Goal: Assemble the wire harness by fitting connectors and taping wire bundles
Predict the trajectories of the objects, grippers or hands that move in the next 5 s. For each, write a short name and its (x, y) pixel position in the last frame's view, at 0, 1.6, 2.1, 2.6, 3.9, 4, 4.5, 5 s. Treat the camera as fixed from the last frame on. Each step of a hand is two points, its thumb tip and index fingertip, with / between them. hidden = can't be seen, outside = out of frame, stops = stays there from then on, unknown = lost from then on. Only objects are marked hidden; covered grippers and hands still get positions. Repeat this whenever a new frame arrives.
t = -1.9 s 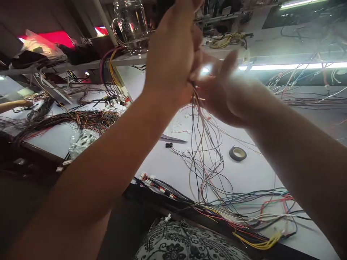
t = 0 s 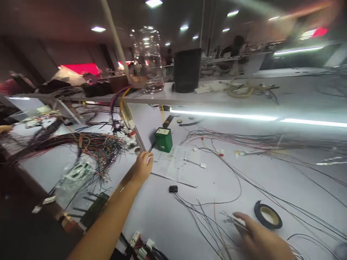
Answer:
bundle of multicolored wires: (228, 227) hidden hidden (220, 236) (203, 184) stops
black plastic connector: (173, 189) (173, 189) (173, 189) (173, 189) (165, 178) stops
black tape roll: (268, 215) (169, 171) (147, 161) (149, 165) (146, 164) stops
left hand: (151, 158)/(154, 156) (175, 177)/(171, 165) (152, 165)/(149, 156) (153, 168)/(150, 158) (165, 175)/(166, 170) (157, 171)/(157, 164) (146, 170)/(148, 166) (150, 170)/(150, 166)

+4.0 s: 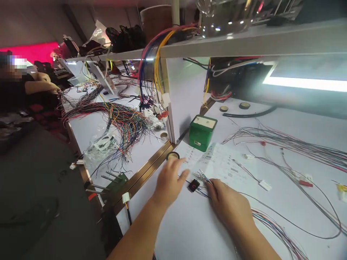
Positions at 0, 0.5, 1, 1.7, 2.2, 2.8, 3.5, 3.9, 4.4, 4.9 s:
bundle of multicolored wires: (263, 220) (264, 219) (264, 220) (273, 232) (261, 225) (265, 228) (269, 226) (269, 228) (268, 226) (262, 227)
left hand: (187, 172)/(187, 161) (171, 164)/(174, 159) (176, 165)/(177, 160) (203, 184)/(201, 188) (200, 178)/(202, 186) (201, 179)/(201, 186) (205, 182)/(205, 184) (203, 179)/(204, 185) (203, 188)/(201, 193) (195, 170)/(197, 182)
right hand: (210, 183)/(211, 186) (211, 184)/(212, 189) (211, 184)/(211, 188) (210, 183)/(209, 189) (209, 191)/(207, 195) (211, 184)/(210, 196) (209, 191)/(218, 201) (207, 193)/(206, 192) (213, 185)/(219, 196) (207, 197)/(209, 205)

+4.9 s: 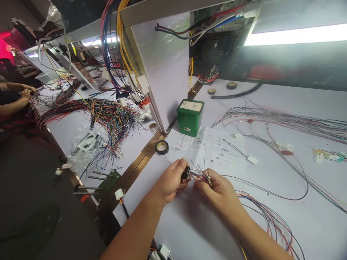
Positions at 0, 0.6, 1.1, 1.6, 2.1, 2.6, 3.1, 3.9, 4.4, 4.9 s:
bundle of multicolored wires: (249, 200) (249, 199) (248, 198) (241, 198) (243, 199) (244, 199) (251, 200) (252, 201) (251, 200) (254, 202)
left hand: (185, 157)/(188, 169) (188, 160)/(189, 170) (189, 161)/(189, 170) (189, 162)/(190, 171) (190, 163)/(191, 170) (188, 169)/(189, 170) (192, 164)/(192, 167) (194, 166)/(195, 165) (193, 167)/(194, 162) (190, 161)/(193, 169)
right hand: (199, 181)/(201, 188) (199, 181)/(203, 188) (200, 182)/(205, 189) (192, 183)/(197, 191) (192, 180)/(195, 190) (191, 180)/(196, 189) (197, 172)/(195, 180) (198, 171)/(202, 184) (198, 173)/(201, 184) (201, 173)/(203, 177)

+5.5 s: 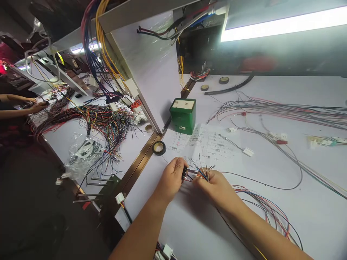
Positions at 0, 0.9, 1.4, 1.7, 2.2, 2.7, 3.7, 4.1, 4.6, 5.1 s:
left hand: (181, 158)/(186, 168) (182, 159)/(184, 170) (182, 159)/(183, 170) (184, 161)/(185, 169) (191, 169)/(196, 162) (186, 162)/(187, 164) (182, 159)/(182, 159) (183, 160)/(184, 160) (187, 161)/(188, 159) (188, 164)/(191, 161)
right hand: (197, 182)/(205, 185) (192, 183)/(197, 190) (190, 179)/(194, 187) (194, 170)/(200, 182) (194, 174)/(193, 181) (197, 167)/(197, 170) (195, 179)/(201, 185) (192, 182)/(195, 185) (194, 173)/(199, 184) (200, 172)/(208, 181)

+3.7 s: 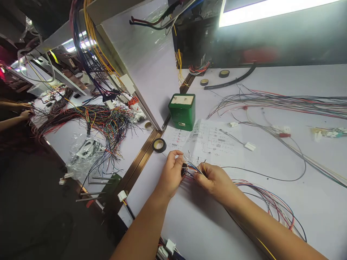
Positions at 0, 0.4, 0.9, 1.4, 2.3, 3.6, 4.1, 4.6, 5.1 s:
left hand: (182, 155)/(182, 155) (183, 157)/(184, 157) (187, 158)/(188, 155) (188, 160)/(192, 158) (187, 157)/(190, 159) (185, 156)/(188, 157) (184, 157)/(186, 157) (189, 164)/(194, 161) (184, 155)/(186, 155)
right hand: (196, 175)/(202, 180) (193, 178)/(196, 181) (195, 169)/(200, 180) (201, 168)/(209, 177) (196, 167)/(197, 157) (196, 175)/(197, 176) (197, 165)/(192, 167) (197, 166)/(194, 168) (198, 165)/(200, 171)

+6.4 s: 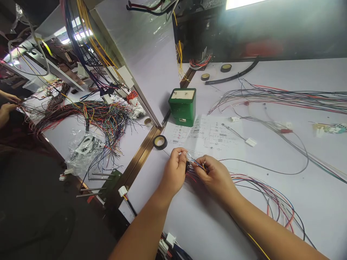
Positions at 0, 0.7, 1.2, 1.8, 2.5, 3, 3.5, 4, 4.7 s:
left hand: (185, 153)/(186, 154) (185, 154)/(187, 156) (193, 157)/(194, 163) (185, 151)/(187, 158) (187, 153)/(188, 158) (187, 152)/(190, 164) (188, 153)/(191, 164) stops
right hand: (195, 165)/(196, 168) (194, 163)/(195, 168) (195, 162)/(199, 168) (198, 164)/(202, 168) (197, 169)/(200, 172) (196, 167)/(201, 172) (196, 168)/(201, 174) (196, 167)/(202, 173) (198, 168)/(205, 174)

